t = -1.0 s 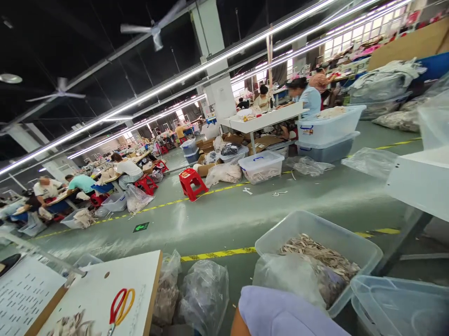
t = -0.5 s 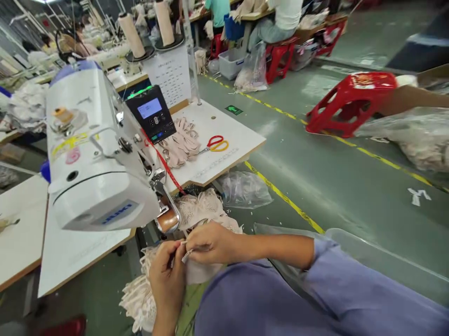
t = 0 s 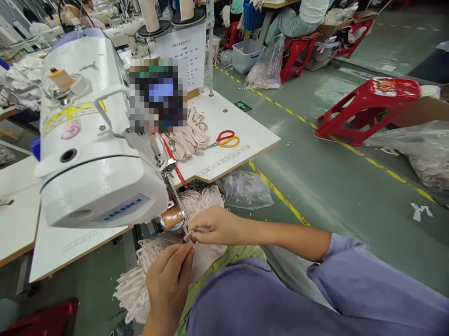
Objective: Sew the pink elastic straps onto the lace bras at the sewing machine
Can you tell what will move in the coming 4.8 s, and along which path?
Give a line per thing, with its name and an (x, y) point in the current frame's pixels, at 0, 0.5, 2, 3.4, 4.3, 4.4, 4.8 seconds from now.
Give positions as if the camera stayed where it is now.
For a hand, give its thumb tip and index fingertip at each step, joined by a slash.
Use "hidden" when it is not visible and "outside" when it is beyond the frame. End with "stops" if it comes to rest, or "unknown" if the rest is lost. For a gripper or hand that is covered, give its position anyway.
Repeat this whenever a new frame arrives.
pale pink lace bra: (206, 252) (204, 247) (197, 233) (199, 219) (199, 218) (202, 216) (198, 218)
pink elastic strap: (189, 237) (193, 239) (177, 213) hidden (170, 204) (173, 200) (166, 214)
left hand: (188, 253)/(193, 246) (188, 251)/(193, 245) (168, 235)/(173, 220) (172, 225)/(171, 213) stops
right hand: (194, 234)/(194, 238) (196, 243)/(195, 248) (176, 216)/(179, 215) (179, 203)/(170, 205) (179, 202)/(166, 199) stops

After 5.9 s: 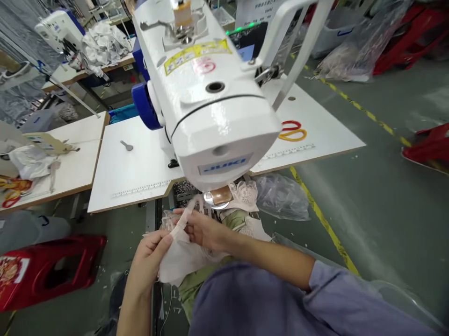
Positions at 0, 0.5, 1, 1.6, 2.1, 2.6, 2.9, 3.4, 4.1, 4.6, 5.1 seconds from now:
red and yellow scissors: (289, 132) (289, 132) (289, 132) (290, 120) (290, 200) (239, 226) (247, 232) (238, 228) (275, 142) stops
pale pink lace bra: (193, 254) (209, 231) (222, 232) (249, 228) (237, 228) (224, 233) (225, 233) (220, 231) (235, 229) (254, 234) (238, 200)
pink elastic strap: (182, 221) (200, 221) (203, 218) (217, 212) (210, 216) (210, 216) (210, 215) (208, 212) (228, 197) (245, 185) hidden
left hand: (171, 234)/(176, 239) (197, 221)/(202, 226) (204, 222)/(208, 221) (218, 218)/(217, 224) (212, 215)/(216, 215) (213, 221)/(217, 219) (208, 216)/(210, 226) (209, 216)/(211, 225) (204, 215)/(205, 217) (230, 208)/(233, 220) (219, 203)/(217, 194)
right hand: (185, 223)/(178, 220) (205, 233)/(203, 232) (207, 221)/(203, 214) (291, 131)/(278, 124) (291, 205)/(285, 193) (245, 239)/(237, 223) (253, 248)/(244, 227) (242, 240)/(234, 224) (260, 169)/(256, 164) (242, 192)/(238, 197) (218, 170)/(222, 169)

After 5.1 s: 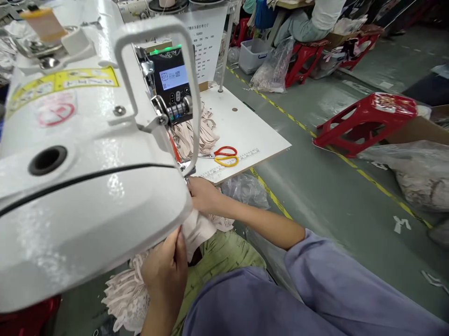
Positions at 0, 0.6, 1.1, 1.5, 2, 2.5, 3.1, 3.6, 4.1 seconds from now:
pale pink lace bra: (201, 228) (200, 224) (198, 238) (195, 238) (194, 240) (197, 253) (216, 255) (217, 269) (214, 269)
pink elastic strap: hidden hidden hidden hidden hidden (202, 217) (227, 287) (192, 265) (186, 267)
left hand: (181, 237)/(179, 224) (180, 240)/(178, 223) (174, 244)/(173, 232) (173, 244)/(174, 234) (173, 246)/(174, 234) (181, 258)/(177, 243) (191, 269)/(193, 266) (205, 288)/(209, 303) (200, 282)/(203, 298)

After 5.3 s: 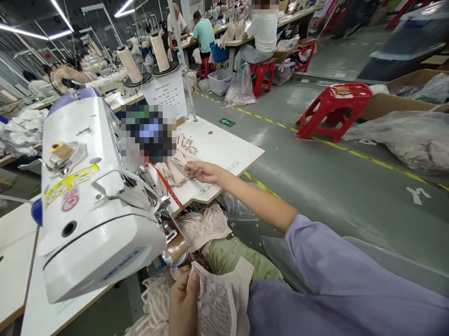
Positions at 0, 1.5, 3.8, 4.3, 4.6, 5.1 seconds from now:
pale pink lace bra: (221, 299) (214, 311) (202, 278) (203, 276) (204, 275) (200, 264)
pink elastic strap: (184, 171) (201, 262) hidden hidden hidden (181, 239)
left hand: (198, 270)/(205, 283) (199, 281)/(207, 287) (177, 255)/(179, 247) (177, 255)/(179, 246) (177, 255)/(178, 247) (174, 262)/(175, 255)
right hand: (184, 167)/(186, 176) (201, 281)/(199, 284) unknown

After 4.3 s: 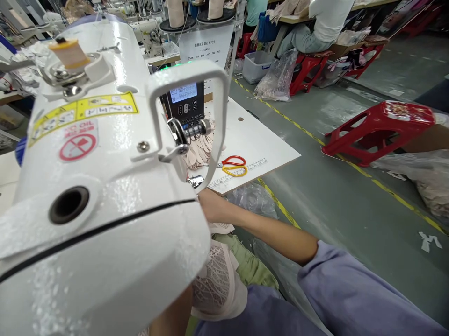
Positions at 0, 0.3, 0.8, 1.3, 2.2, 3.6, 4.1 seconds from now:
pale pink lace bra: (217, 278) (218, 277) (214, 263) (213, 256) (219, 250) (207, 255) (203, 256)
pink elastic strap: hidden hidden (194, 227) (193, 224) hidden (180, 226) (184, 225)
left hand: (189, 246)/(190, 235) (190, 246)/(189, 235) (185, 253)/(183, 242) (187, 258)/(188, 244) (204, 255)/(194, 233) (163, 249)/(172, 235) (162, 258)/(167, 250)

